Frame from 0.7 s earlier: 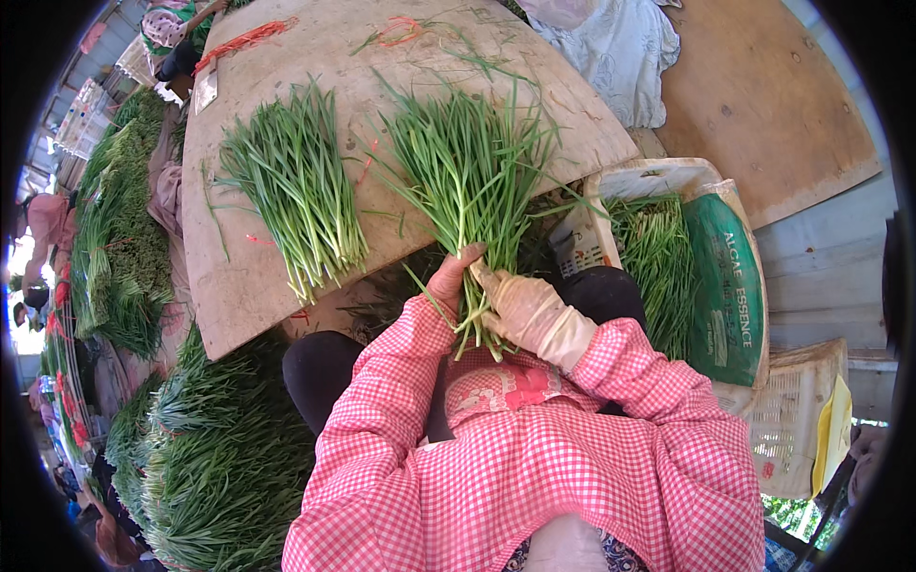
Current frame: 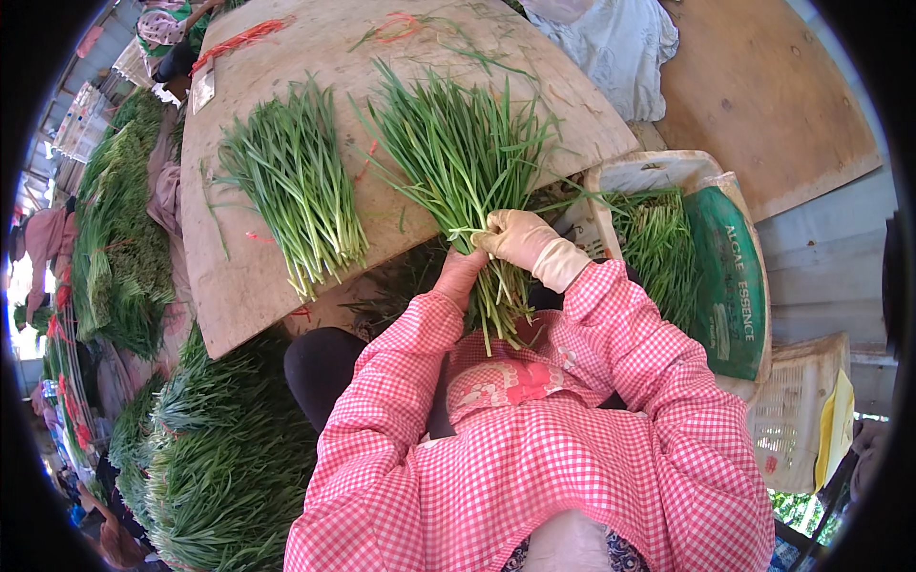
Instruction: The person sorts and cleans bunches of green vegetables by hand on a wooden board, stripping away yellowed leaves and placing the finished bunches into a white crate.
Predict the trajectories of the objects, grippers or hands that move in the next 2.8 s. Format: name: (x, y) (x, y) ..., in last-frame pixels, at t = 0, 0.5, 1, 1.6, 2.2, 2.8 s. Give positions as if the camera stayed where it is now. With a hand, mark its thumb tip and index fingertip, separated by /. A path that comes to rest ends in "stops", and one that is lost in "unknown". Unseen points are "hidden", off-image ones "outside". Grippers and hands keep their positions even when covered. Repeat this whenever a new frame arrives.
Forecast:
large bunch of green chives: (467, 186) (474, 193) (410, 139) (418, 187) (444, 148) (537, 133)
left hand: (495, 240)/(492, 229) (486, 246)/(498, 234) (410, 148)/(437, 147) (400, 184)/(437, 183) (461, 223)/(471, 186) (531, 276)/(527, 201)
right hand: (474, 236)/(498, 243) (488, 300)/(503, 296) (503, 398)/(494, 388) (490, 359)/(501, 312) (554, 294)/(533, 254) (527, 185)/(527, 151)

